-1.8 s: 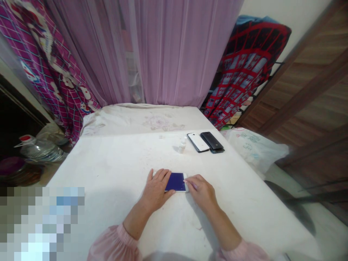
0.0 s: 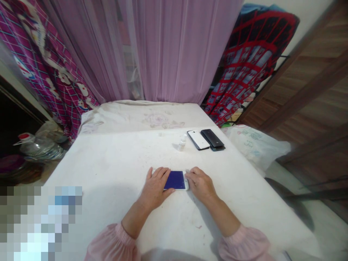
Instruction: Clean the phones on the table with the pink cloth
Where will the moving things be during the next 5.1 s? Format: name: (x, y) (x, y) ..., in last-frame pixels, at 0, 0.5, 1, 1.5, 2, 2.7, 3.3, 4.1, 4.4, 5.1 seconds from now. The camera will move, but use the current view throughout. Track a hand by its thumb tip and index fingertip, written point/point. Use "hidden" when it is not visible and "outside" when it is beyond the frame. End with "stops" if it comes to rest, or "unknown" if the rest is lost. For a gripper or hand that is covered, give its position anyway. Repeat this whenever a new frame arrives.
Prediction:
pink cloth: (188, 177) (187, 175) (185, 173) (200, 184) (198, 184) (195, 183) (184, 184) (191, 178) (184, 180) (178, 195)
left hand: (173, 187)/(172, 171) (173, 187)/(172, 171) (173, 186)/(172, 171) (172, 187)/(169, 169) (168, 189)/(164, 169) (167, 188)/(165, 169) (177, 177)/(178, 178) (174, 184)/(172, 169) (170, 189)/(177, 185) (170, 182)/(176, 180)
right hand: (189, 176)/(184, 179) (189, 175)/(182, 176) (185, 173)/(180, 174) (197, 175)/(194, 173) (196, 174)/(194, 175) (191, 178)/(192, 169) (184, 183)/(183, 170) (195, 179)/(188, 175) (189, 194)/(180, 191) (191, 200)/(184, 196)

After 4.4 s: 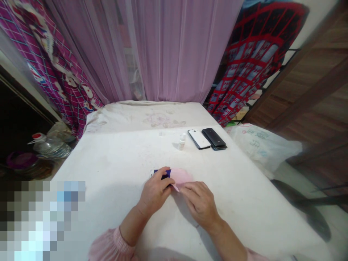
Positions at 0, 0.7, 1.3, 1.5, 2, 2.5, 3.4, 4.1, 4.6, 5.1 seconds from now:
pink cloth: (181, 179) (176, 193) (180, 193) (183, 196) (182, 191) (180, 191) (185, 183) (185, 182) (184, 179) (182, 175)
left hand: (168, 187)/(175, 184) (168, 180)/(174, 179) (169, 176)/(171, 173) (179, 195)/(178, 175) (176, 181)/(175, 178) (178, 187)/(176, 173) (176, 187)/(177, 178) (173, 188)/(180, 180) (168, 190)/(180, 180) (168, 189)/(179, 180)
right hand: (186, 192)/(177, 189) (187, 199)/(181, 194) (184, 184)/(186, 195) (185, 183)/(185, 195) (189, 186)/(185, 181) (183, 193)/(181, 187) (192, 185)/(185, 179) (189, 184)/(182, 179) (186, 181)/(182, 176) (184, 177)/(182, 176)

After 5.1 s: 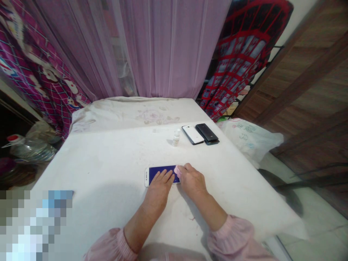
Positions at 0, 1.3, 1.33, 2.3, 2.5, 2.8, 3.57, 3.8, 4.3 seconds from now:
left hand: (163, 186)/(174, 176) (164, 186)/(175, 176) (164, 186)/(175, 176) (164, 186)/(159, 165) stops
right hand: (180, 173)/(178, 172) (182, 179)/(179, 175) (182, 178)/(179, 175) (182, 169)/(177, 164) (180, 171)/(175, 168) (181, 178)/(177, 176) (182, 166)/(177, 164) (179, 170)/(175, 167) (178, 166)/(175, 166)

